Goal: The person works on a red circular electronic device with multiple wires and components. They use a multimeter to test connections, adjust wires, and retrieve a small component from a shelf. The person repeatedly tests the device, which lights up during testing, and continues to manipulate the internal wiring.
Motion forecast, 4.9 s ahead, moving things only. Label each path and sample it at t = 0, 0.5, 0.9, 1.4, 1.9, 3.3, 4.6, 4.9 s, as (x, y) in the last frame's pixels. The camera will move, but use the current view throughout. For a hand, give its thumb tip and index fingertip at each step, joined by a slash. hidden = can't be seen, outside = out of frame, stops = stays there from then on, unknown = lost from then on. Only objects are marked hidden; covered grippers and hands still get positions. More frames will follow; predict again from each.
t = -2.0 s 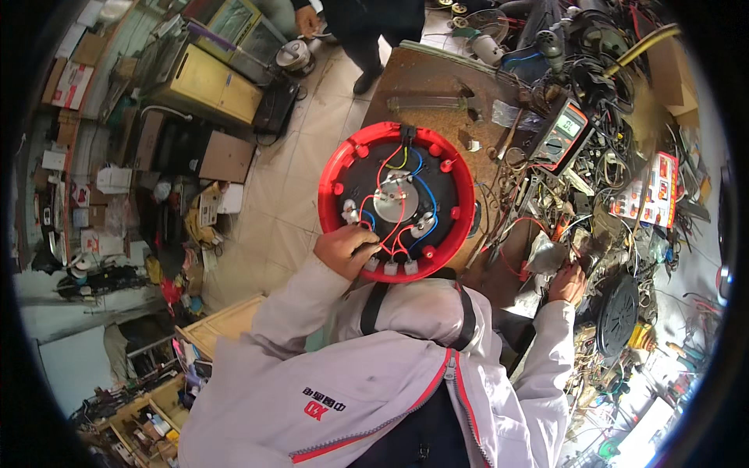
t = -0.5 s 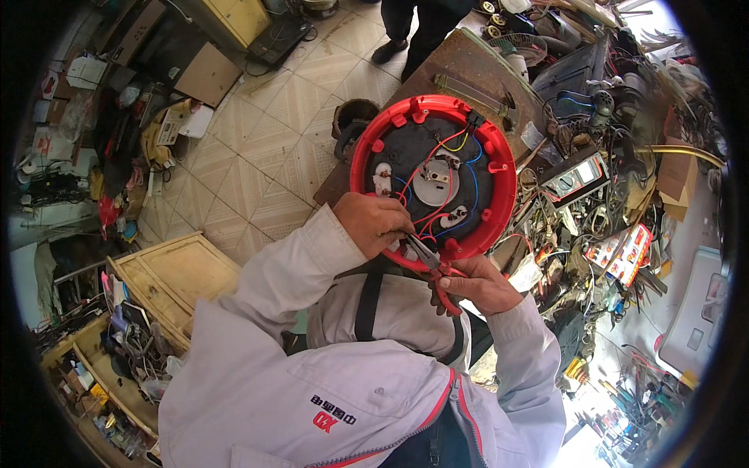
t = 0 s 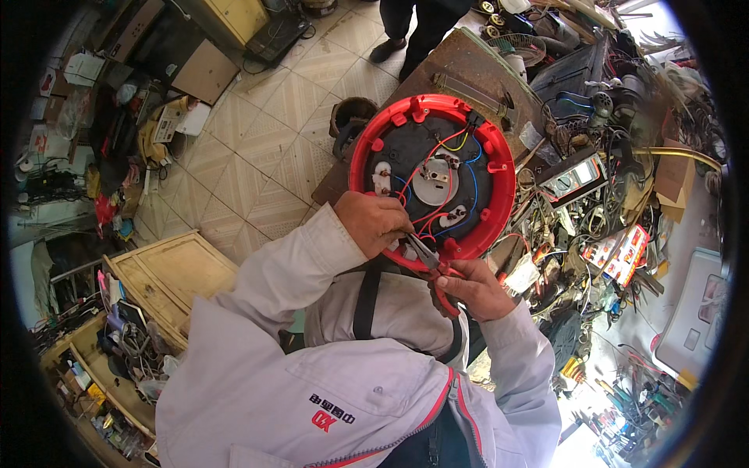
red-handled pliers: (437, 270) (436, 273) (538, 293) hidden hidden hidden hidden (522, 300)
left hand: (397, 239)/(405, 229) (397, 238)/(406, 226) (384, 229)/(395, 220) (378, 232)/(345, 189) (385, 235)/(354, 194) (390, 261)/(355, 193) (368, 211)/(350, 169) (354, 192)/(353, 157)
right hand: (441, 279)/(434, 287) (443, 291)/(436, 290) (533, 289)/(533, 291) (471, 247)/(469, 237) (406, 234)/(402, 233) (412, 229)/(408, 225) (505, 205)/(504, 203) (493, 216)/(485, 223)

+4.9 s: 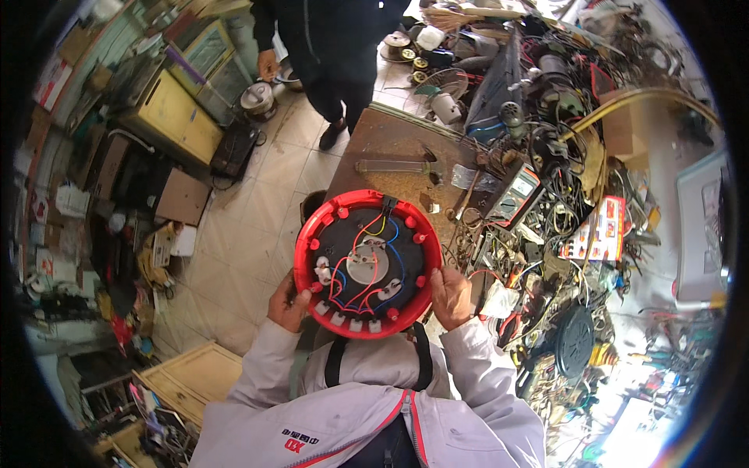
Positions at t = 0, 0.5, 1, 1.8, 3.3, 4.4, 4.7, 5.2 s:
red and steel electric cooker: (367, 264) (361, 261) (364, 252) (363, 250) (353, 253) (365, 257) (381, 255) (385, 255)
power cord with plug: hidden hidden hidden (555, 288) (441, 266) (444, 266) (459, 268) (505, 290)
left hand: (308, 290)/(303, 262) (302, 214)/(319, 199) (316, 185)/(325, 180) (307, 217)/(303, 199) (285, 212)/(299, 208) (299, 215)/(313, 211) (301, 219)/(314, 205) (339, 264)/(352, 242)
right hand: (435, 270)/(432, 277) (374, 328)/(378, 326) (372, 326)/(376, 326) (549, 285)/(561, 291) (454, 275)/(449, 266) (457, 275)/(456, 263) (465, 275)/(466, 265) (498, 296)/(501, 289)

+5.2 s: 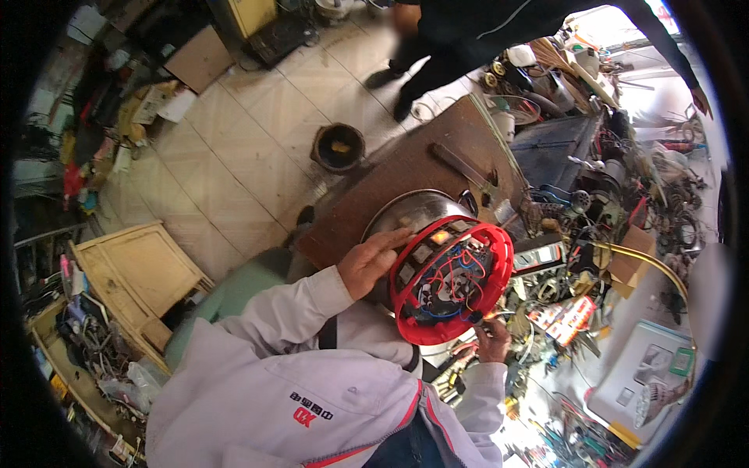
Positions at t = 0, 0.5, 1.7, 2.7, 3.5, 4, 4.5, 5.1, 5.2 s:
red and steel electric cooker: (440, 267) (454, 265) (452, 273) (455, 261) stops
power cord with plug: (483, 324) (479, 338) (470, 349) (472, 354) stops
left hand: (390, 252)/(408, 233) (421, 258)/(449, 231) (455, 222)/(487, 217) (446, 263)/(458, 218) (454, 270)/(477, 224) unknown
right hand: (475, 326)/(481, 321) (470, 339)/(476, 335) (463, 351)/(470, 344) (464, 356)/(470, 351) stops

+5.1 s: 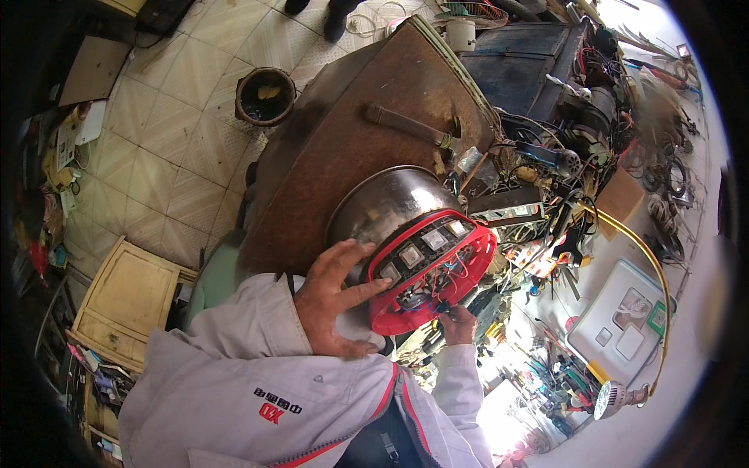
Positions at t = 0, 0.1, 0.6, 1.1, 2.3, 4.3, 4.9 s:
red and steel electric cooker: (414, 252) (416, 251) (417, 250) (423, 253) (415, 252) (435, 275) (431, 270)
power cord with plug: (449, 312) (451, 312) (450, 314) (447, 313) (434, 290) (446, 311) (446, 311)
left hand: (372, 348)/(388, 283) (372, 348)/(391, 285) (352, 292)/(352, 253) (340, 172)/(412, 177) (323, 276)/(320, 250) (361, 254)/(379, 203) (379, 264)/(417, 222)
right hand: (442, 317)/(445, 310) (443, 317)/(446, 310) (442, 317)/(445, 311) (438, 316)/(445, 309) (432, 299)/(436, 293) (369, 349)/(414, 323) (364, 345)/(399, 315)

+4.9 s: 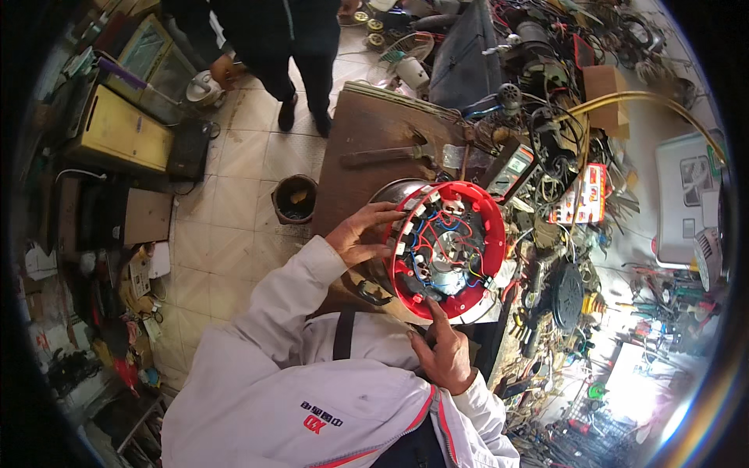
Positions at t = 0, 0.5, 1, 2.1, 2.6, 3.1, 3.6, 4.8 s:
red and steel electric cooker: (442, 248) (439, 250) (439, 249) (438, 248) (441, 249) (440, 249) (430, 245) (420, 236)
power cord with plug: (493, 285) (493, 285) (493, 285) (488, 289) (500, 293) (495, 288) (501, 291) (506, 297)
left hand: (390, 257)/(400, 211) (385, 261)/(395, 212) (380, 256)/(385, 209) (388, 265)/(353, 217) (381, 261)/(352, 225) (399, 277)/(375, 235) (410, 297)/(388, 245) (400, 291)/(399, 219)
right hand: (411, 338)/(431, 297) (407, 347)/(422, 309) (472, 326)/(482, 311) (480, 291)/(485, 274) (455, 322)/(457, 296) (494, 296)/(500, 280) (498, 293)/(500, 286) (501, 300)/(502, 290)

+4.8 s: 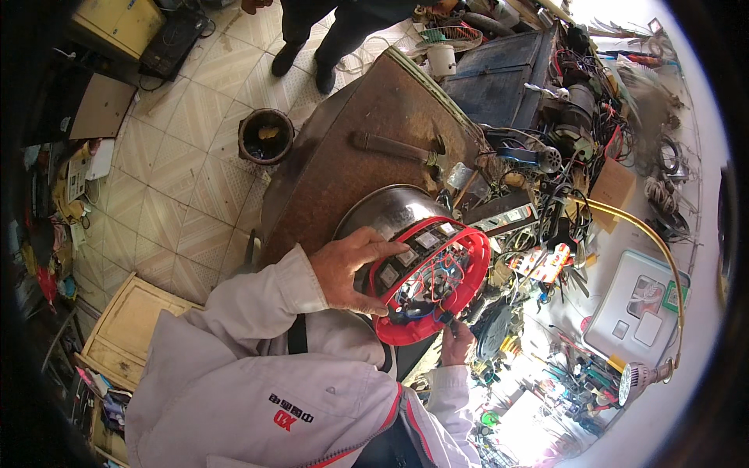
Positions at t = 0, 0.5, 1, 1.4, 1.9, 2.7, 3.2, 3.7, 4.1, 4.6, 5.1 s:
red and steel electric cooker: (417, 267) (414, 266) (414, 266) (414, 264) (420, 270) (424, 284) (428, 285) (426, 284) (430, 287) (418, 282) (416, 279)
left hand: (381, 320)/(404, 244) (368, 331)/(384, 268) (377, 321)/(394, 251) (383, 316)/(396, 239) (398, 333)/(405, 251) (392, 307)/(396, 229) (395, 307)/(398, 230) (391, 301)/(395, 235) (392, 304)/(399, 239) (369, 334)/(372, 272) (374, 327)/(378, 267)
right hand: (446, 327)/(450, 317) (446, 326)/(448, 317) (447, 327)/(449, 318) (447, 327)/(450, 319) (445, 327)/(449, 319) (443, 320)/(447, 314) (440, 315)/(443, 312) (435, 314)/(440, 308) (436, 309)/(439, 307) (446, 317)/(447, 313) (446, 320)/(450, 314)

